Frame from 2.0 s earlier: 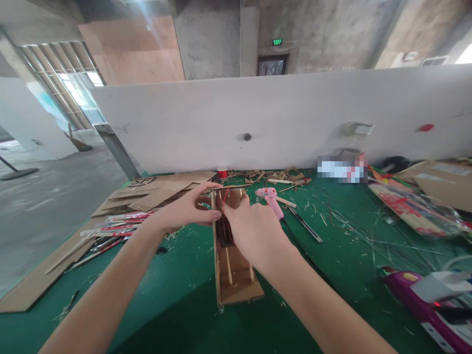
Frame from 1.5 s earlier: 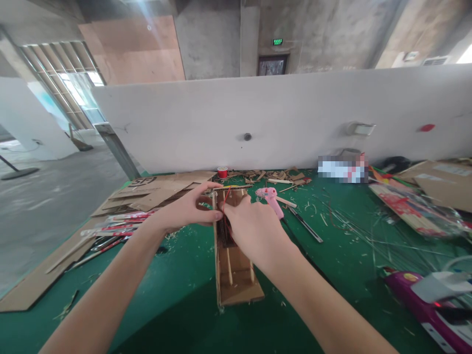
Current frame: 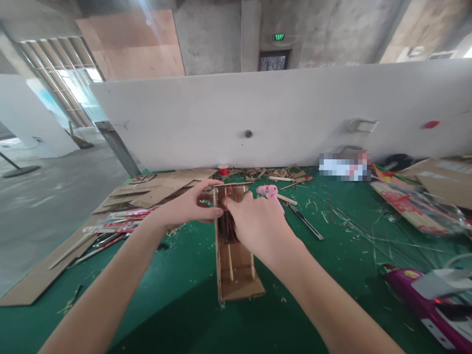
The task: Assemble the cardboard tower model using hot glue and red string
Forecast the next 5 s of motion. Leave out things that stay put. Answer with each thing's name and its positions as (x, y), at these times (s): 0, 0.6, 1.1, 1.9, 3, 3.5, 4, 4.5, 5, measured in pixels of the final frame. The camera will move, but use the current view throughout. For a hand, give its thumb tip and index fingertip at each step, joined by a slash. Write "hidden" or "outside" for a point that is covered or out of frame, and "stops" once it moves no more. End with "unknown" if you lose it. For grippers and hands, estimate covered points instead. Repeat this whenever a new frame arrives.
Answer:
cardboard tower model: (236, 248) (235, 246) (236, 247) (234, 247) (236, 251) (236, 243) (233, 237) (233, 235) (229, 215)
red string: (227, 206) (230, 213) (231, 208) (230, 204) (230, 205) (233, 194) (233, 191) (234, 190) (239, 187)
left hand: (223, 213)/(225, 188) (222, 212)/(224, 187) (223, 214)/(225, 188) (224, 215)/(225, 189) (223, 219)/(227, 190) (224, 215)/(226, 185) (224, 212)/(224, 182) (224, 214)/(226, 182) (224, 207)/(218, 175)
right hand: (241, 216)/(230, 206) (245, 220)/(226, 200) (244, 220)/(230, 211) (245, 216)/(232, 206) (240, 212)/(229, 205) (244, 209)/(234, 206) (240, 205)/(236, 205) (242, 206)/(236, 205) (236, 195)/(249, 197)

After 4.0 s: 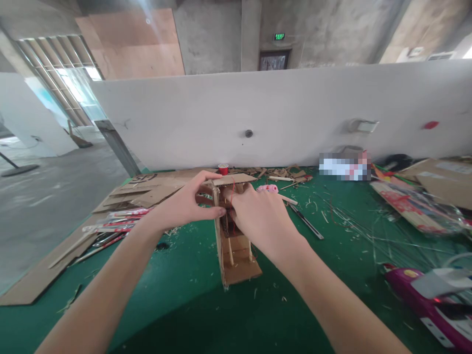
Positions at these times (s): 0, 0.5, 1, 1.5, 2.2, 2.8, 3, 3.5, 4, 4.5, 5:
cardboard tower model: (235, 236) (234, 234) (231, 214) (227, 202) (228, 203) (227, 203) (227, 203) (226, 201) (227, 226) (229, 230) (231, 230)
red string: (234, 190) (235, 189) (240, 186) (241, 188) (241, 190) (240, 189) (240, 190) (235, 188) (226, 199) (232, 204) (234, 206)
left hand: (225, 211)/(225, 181) (225, 213)/(227, 181) (225, 206)/(219, 174) (230, 204)/(219, 172) (230, 207)/(221, 173) (229, 206)/(220, 173) (230, 206)/(220, 173) (225, 201)/(215, 170) (213, 198)/(214, 176) (217, 205)/(219, 179) (218, 206)/(220, 180)
right hand: (242, 204)/(237, 204) (243, 206)/(237, 204) (237, 194)/(251, 196) unknown

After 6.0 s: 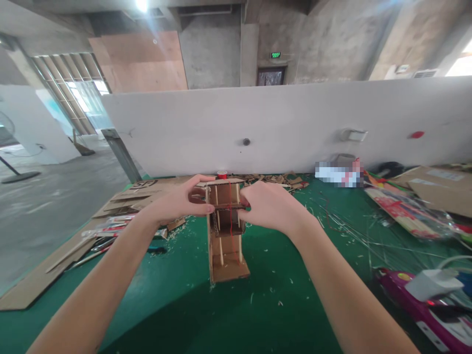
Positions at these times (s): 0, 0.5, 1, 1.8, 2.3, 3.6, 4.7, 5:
red string: (230, 209) (231, 208) (232, 207) (231, 208) (232, 220) (238, 231) (233, 227) (234, 226)
right hand: (244, 210)/(252, 211) (245, 203)/(250, 204) (244, 196)/(251, 200) (244, 202)/(253, 205) (243, 209)/(252, 212) (242, 228)/(252, 226) (247, 229)/(248, 232) (244, 234)/(248, 233)

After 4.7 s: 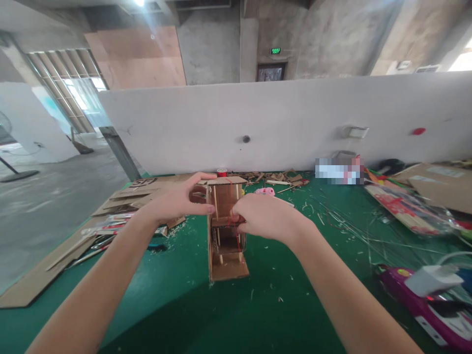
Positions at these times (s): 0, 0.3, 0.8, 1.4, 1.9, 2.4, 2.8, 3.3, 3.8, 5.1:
cardboard tower model: (226, 228) (226, 228) (217, 212) (214, 204) (218, 210) (221, 207) (221, 205) (216, 205) stops
red string: (233, 224) (234, 223) (231, 205) (257, 158) (252, 234) (264, 258) (257, 241) (258, 250) stops
left hand: (215, 210)/(219, 181) (213, 209)/(217, 181) (206, 195)/(205, 171) (206, 197)/(205, 168) (204, 205)/(206, 166) (209, 208)/(211, 172) (210, 205)/(206, 165) (203, 198)/(200, 162) (207, 228)/(205, 223) (214, 240)/(201, 256)
right hand: (247, 226)/(248, 230) (244, 231)/(248, 230) (236, 214)/(243, 220) (283, 155)/(284, 154) (257, 192)/(259, 198) (244, 231)/(250, 232) (250, 204)/(244, 204) (279, 189)/(274, 196) (300, 205)/(300, 205) (316, 224)/(313, 224)

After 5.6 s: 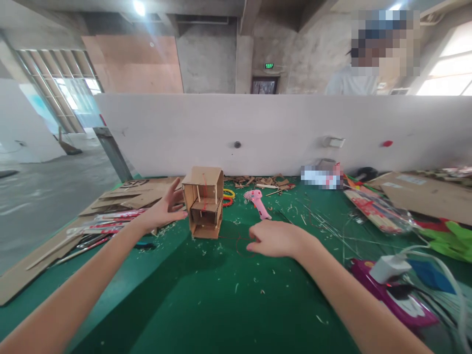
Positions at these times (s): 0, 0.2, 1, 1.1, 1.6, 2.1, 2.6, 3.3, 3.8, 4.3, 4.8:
cardboard tower model: (204, 203) (204, 204) (215, 208) (215, 207) (215, 207) (215, 205) stops
red string: (237, 239) (204, 190) (214, 199) (214, 198) (214, 198) (211, 200) (216, 196) (224, 189) (223, 187) (220, 191) (220, 189)
narrow cardboard strip: hidden hidden hidden hidden hidden hidden (289, 175) (261, 177) (241, 201) (222, 206) (221, 206)
left hand: (187, 214)/(186, 181) (193, 215)/(200, 190) (202, 216)/(207, 193) (189, 194)/(192, 183) (215, 231)/(217, 229) (222, 225)/(222, 224) (220, 215)/(219, 222) (226, 215)/(226, 221) stops
right hand: (252, 248)/(261, 251) (259, 253)/(259, 252) (273, 201)/(266, 195) (273, 198)/(267, 197) (284, 180)/(281, 179) (277, 200)/(271, 200) (284, 176)/(284, 174) (250, 182)/(249, 192) (236, 208)/(232, 212) (234, 204)/(227, 205) (234, 202)/(229, 205)

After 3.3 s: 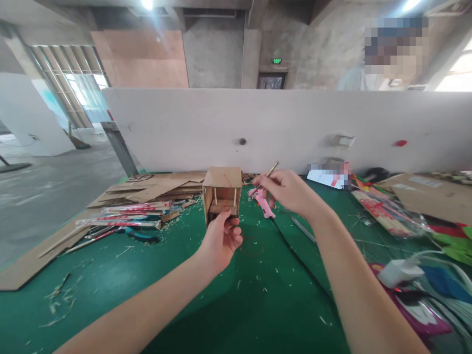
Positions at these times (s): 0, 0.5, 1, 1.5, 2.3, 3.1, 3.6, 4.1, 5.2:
narrow cardboard strip: (268, 174) (246, 197) (227, 201) stops
right hand: (257, 179)/(255, 188) (242, 204)/(238, 209) (240, 200)/(232, 201) (239, 198)/(235, 201) (239, 199)/(237, 205) (240, 198)/(238, 203) (240, 198)/(238, 204) (240, 199)/(237, 204) (236, 198)/(237, 200)

